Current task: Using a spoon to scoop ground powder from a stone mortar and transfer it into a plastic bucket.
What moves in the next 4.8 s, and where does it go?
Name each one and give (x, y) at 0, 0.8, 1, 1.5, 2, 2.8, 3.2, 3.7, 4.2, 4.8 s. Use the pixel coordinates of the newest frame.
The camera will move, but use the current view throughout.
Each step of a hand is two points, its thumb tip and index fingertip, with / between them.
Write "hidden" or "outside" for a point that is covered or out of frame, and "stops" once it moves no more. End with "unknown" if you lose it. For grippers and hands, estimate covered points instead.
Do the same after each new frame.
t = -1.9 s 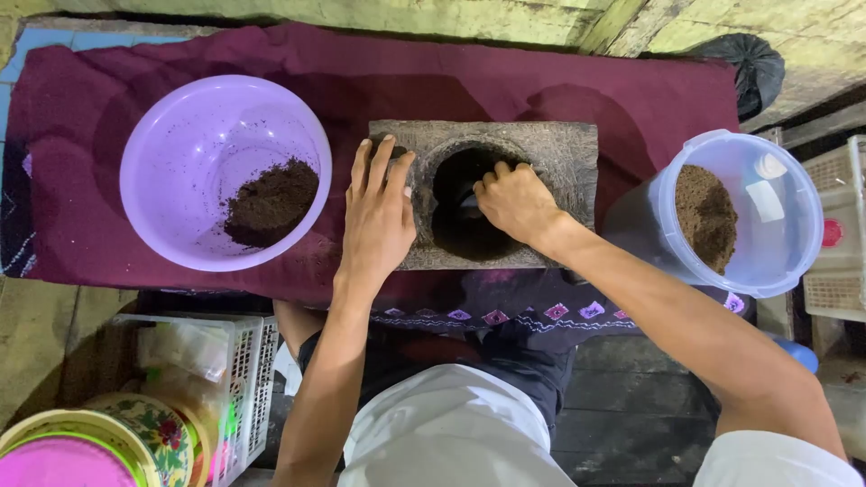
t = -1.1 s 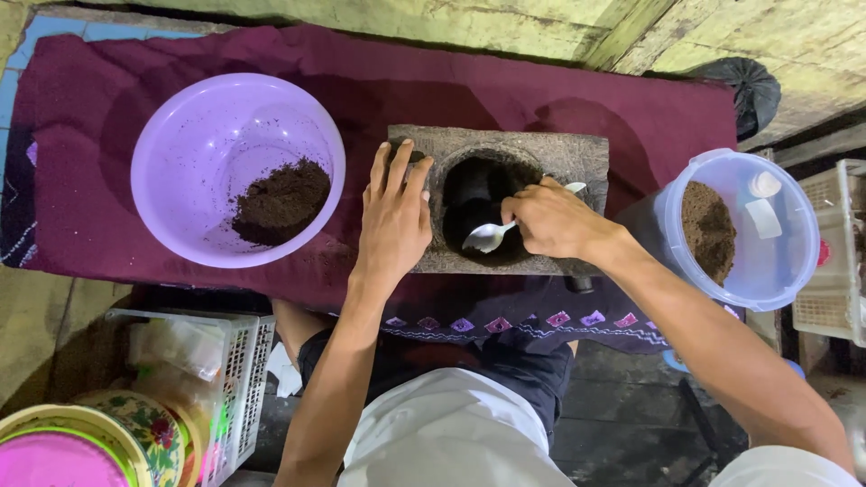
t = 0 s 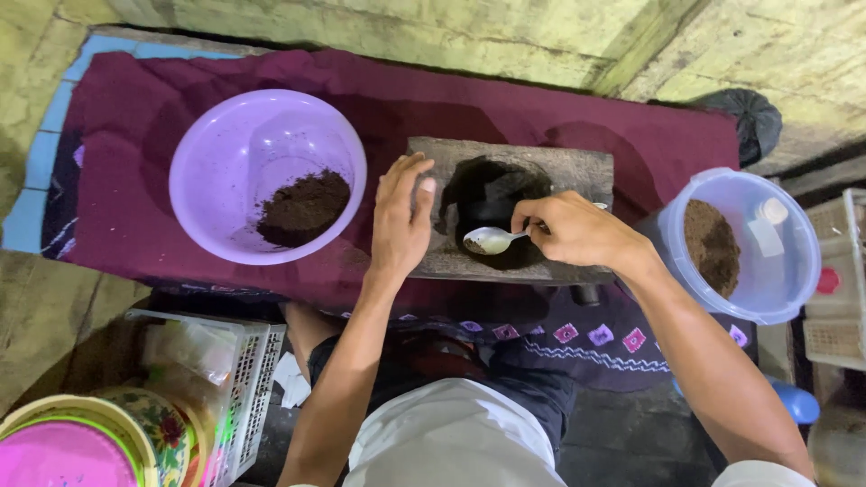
metal spoon: (509, 237) (297, 179) (274, 139) (316, 178) (331, 193) (463, 175) (726, 293) (765, 241) (693, 229) (690, 221)
left hand: (431, 183)/(432, 163) (188, 178)/(223, 159) (213, 179)/(217, 163) (232, 187)/(229, 167) (238, 196)/(232, 175) (321, 175)/(317, 149) (672, 241)/(691, 220) (698, 201)/(723, 171) (683, 192)/(710, 164) (685, 190)/(698, 166)
right hand: (533, 233)/(516, 233) (333, 187)/(314, 174) (321, 161)/(295, 135) (336, 198)/(321, 179) (358, 189)/(346, 186) (491, 190)/(479, 179) (741, 333)/(732, 305) (784, 272)/(774, 256) (718, 238)/(704, 234) (701, 222)/(707, 227)

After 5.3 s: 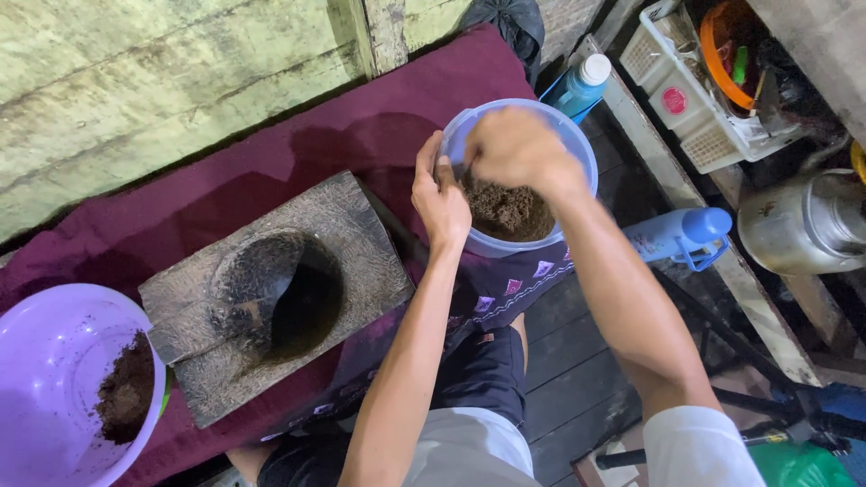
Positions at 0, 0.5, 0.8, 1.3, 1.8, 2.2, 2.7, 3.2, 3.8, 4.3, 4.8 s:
metal spoon: (485, 176) (492, 181) (488, 183) (482, 185) (476, 188) (487, 196) (501, 208) (515, 220) (541, 141) (615, 163) (600, 173)
right hand: (476, 162)/(469, 165) (513, 168)/(512, 173) (498, 207)/(499, 206) (500, 214)/(497, 217) (488, 180)/(491, 180) (513, 123)/(513, 135) (562, 199)/(566, 190) (531, 218)/(536, 216) (572, 159)/(561, 153) (642, 206)/(633, 185) (629, 218)/(617, 195)

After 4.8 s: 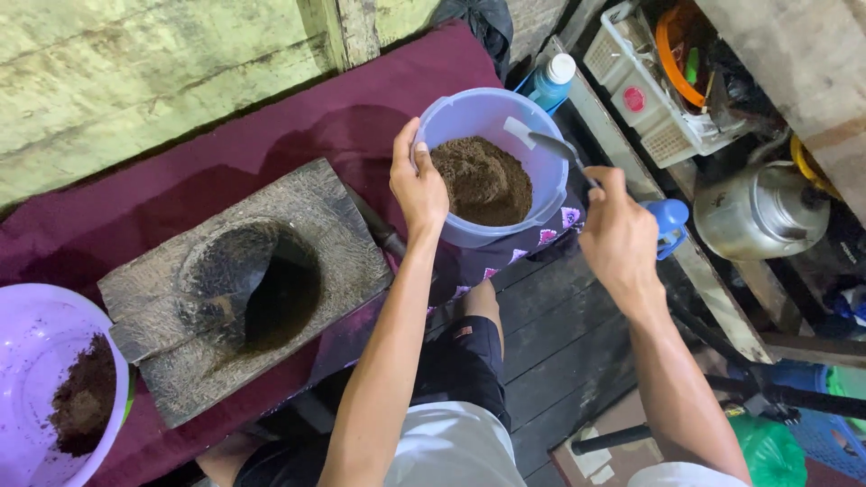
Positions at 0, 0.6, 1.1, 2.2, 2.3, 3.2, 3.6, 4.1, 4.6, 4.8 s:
metal spoon: (571, 157) (554, 178) (519, 134) (509, 155) (508, 160) (507, 170) (523, 160) (556, 131) (568, 136) (567, 137)
left hand: (418, 145)/(415, 116) (419, 146)/(416, 117) (418, 145)/(416, 117) (418, 145)/(416, 117) (417, 145)/(416, 116) (419, 144)/(417, 116) (419, 143)/(416, 118) (414, 105)/(426, 85) (446, 116)/(476, 98) (454, 121)/(483, 104)
right hand: (599, 200)/(587, 177) (582, 214)/(568, 193) (556, 155)/(541, 136) (509, 142)/(507, 165) (511, 145)/(503, 165) (540, 134)/(516, 156) (570, 127)/(542, 145) (625, 92)/(594, 107) (638, 94)/(607, 108) (634, 97)/(605, 109)

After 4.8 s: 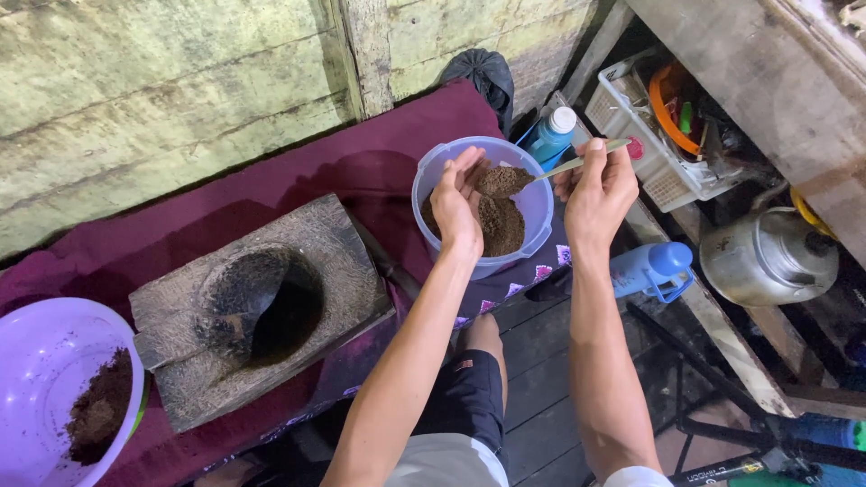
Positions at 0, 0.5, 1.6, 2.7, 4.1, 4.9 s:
metal spoon: (544, 176) (502, 180) (252, 281) (504, 177) (448, 182) (452, 201)
left hand: (448, 162)/(474, 148) (412, 166)/(444, 150) (142, 305)/(140, 281) (397, 207)/(397, 184) (414, 198)/(411, 170) (411, 194)/(407, 169)
right hand: (599, 142)/(575, 153) (556, 140)/(535, 157) (271, 285)/(255, 284) (539, 178)/(529, 174) (456, 166)/(453, 180) (465, 159)/(450, 190)

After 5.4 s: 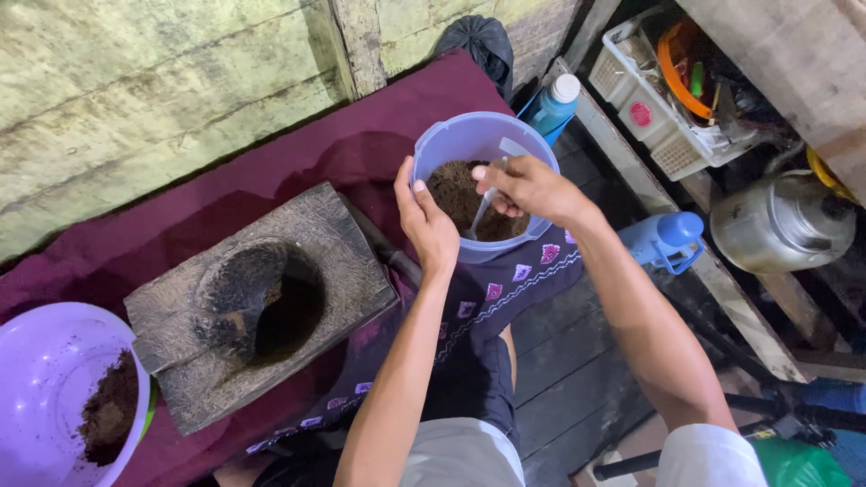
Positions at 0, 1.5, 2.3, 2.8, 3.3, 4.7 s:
metal spoon: (483, 207) (504, 210) (487, 154) (505, 182) (517, 184) (526, 168)
left hand: (414, 182)/(406, 156) (417, 184)/(408, 158) (417, 184)/(409, 158) (417, 185)/(409, 158) (417, 185)/(410, 159) (426, 155)/(463, 137)
right hand: (479, 172)/(480, 195) (484, 176)/(499, 189) (495, 145)/(512, 166) (492, 167)/(512, 193) (542, 144)/(523, 171) (585, 117)/(559, 142)

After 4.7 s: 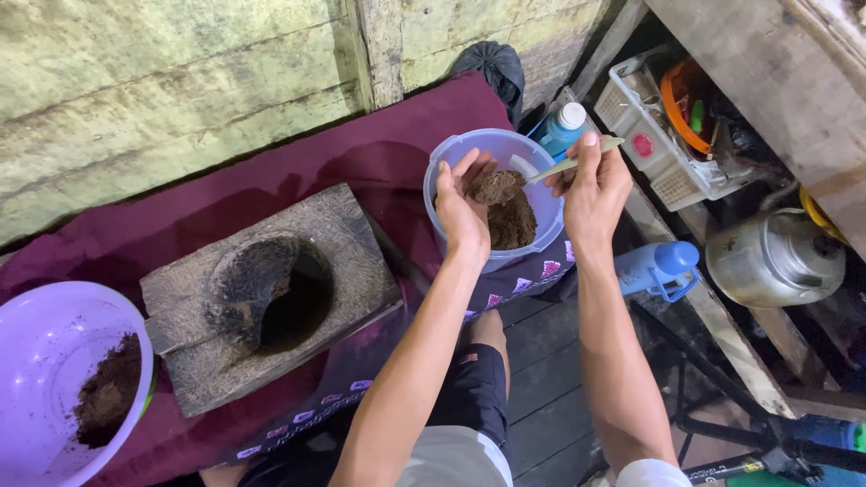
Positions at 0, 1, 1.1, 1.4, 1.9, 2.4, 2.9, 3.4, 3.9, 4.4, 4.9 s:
metal spoon: (536, 179) (283, 241) (269, 251) (243, 263) (238, 279) (259, 288) (425, 208) (520, 181) (506, 161) (466, 170) (473, 179)
left hand: (441, 162)/(476, 148) (185, 252)/(196, 228) (177, 266)/(173, 242) (179, 295)/(168, 270) (168, 305)/(163, 282) (179, 302)/(168, 283) (260, 257)/(261, 237) (449, 198)/(449, 167) (440, 198)/(439, 164) (438, 198)/(436, 165) (436, 195)/(432, 164)
right hand: (593, 134)/(568, 157) (302, 190)/(298, 214) (289, 208)/(288, 227) (262, 272)/(250, 271) (259, 286)/(246, 285) (259, 294)/(249, 292) (483, 203)/(460, 199) (530, 178)/(527, 176) (522, 158)/(512, 152) (468, 159)/(472, 177) (493, 155)/(481, 170)

